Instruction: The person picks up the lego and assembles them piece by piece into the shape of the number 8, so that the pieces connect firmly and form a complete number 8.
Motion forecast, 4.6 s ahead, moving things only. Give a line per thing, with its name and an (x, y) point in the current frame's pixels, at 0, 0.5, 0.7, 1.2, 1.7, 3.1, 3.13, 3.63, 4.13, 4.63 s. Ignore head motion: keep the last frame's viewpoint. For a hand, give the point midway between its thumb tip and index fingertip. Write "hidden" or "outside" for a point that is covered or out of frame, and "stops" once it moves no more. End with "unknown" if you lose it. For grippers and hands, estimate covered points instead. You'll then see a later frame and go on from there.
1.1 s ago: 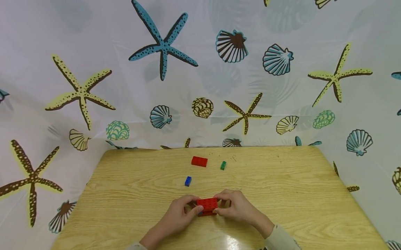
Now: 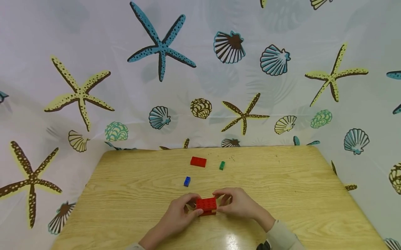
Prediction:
small green lego brick: (222, 165) (222, 165) (222, 165) (222, 165) (222, 166) (222, 167) (222, 167) (221, 168) (220, 174) (218, 183)
right hand: (203, 193) (209, 174) (209, 169) (210, 164) (211, 162) (210, 163) (210, 163) (209, 165) (208, 169) (206, 178)

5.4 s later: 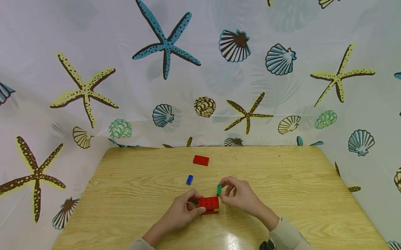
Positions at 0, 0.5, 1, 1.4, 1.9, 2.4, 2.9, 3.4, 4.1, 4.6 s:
small green lego brick: (219, 190) (218, 194) (217, 197) stops
right hand: (207, 184) (206, 188) (206, 190) (205, 192) stops

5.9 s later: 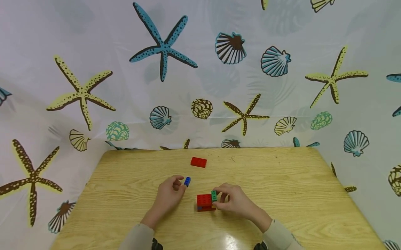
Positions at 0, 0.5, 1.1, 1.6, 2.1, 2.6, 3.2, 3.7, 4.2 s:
small blue lego brick: (187, 182) (187, 181) (187, 181) (187, 182) (188, 183) (194, 185) (197, 192) (198, 195) (199, 196)
left hand: (177, 176) (179, 174) (180, 174) (180, 177) (181, 178) (187, 180) (190, 187) (191, 190) (191, 190)

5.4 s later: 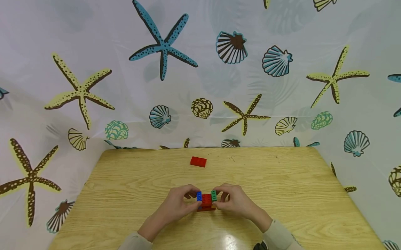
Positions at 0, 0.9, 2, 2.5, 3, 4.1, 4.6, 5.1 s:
right hand: (201, 190) (201, 190) (201, 190) (201, 190) (201, 190) (203, 184) (199, 169) (197, 162)

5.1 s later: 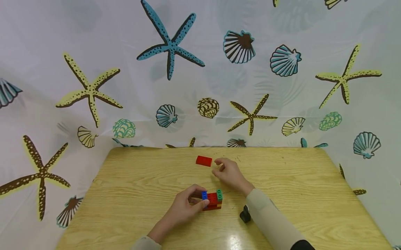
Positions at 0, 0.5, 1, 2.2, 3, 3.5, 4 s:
flat red lego brick: (204, 161) (204, 161) (204, 161) (206, 163) (209, 165) (210, 167) (213, 173)
right hand: (202, 162) (200, 158) (199, 156) (199, 158) (202, 162) (204, 164) (207, 170)

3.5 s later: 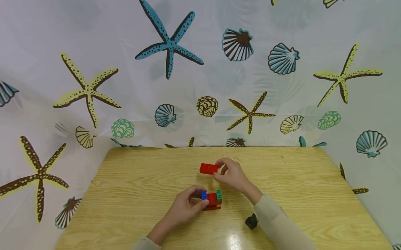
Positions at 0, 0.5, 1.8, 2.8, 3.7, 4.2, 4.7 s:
flat red lego brick: (209, 169) (212, 175) (211, 188) (212, 192) stops
right hand: (203, 165) (205, 171) (206, 183) (206, 186) stops

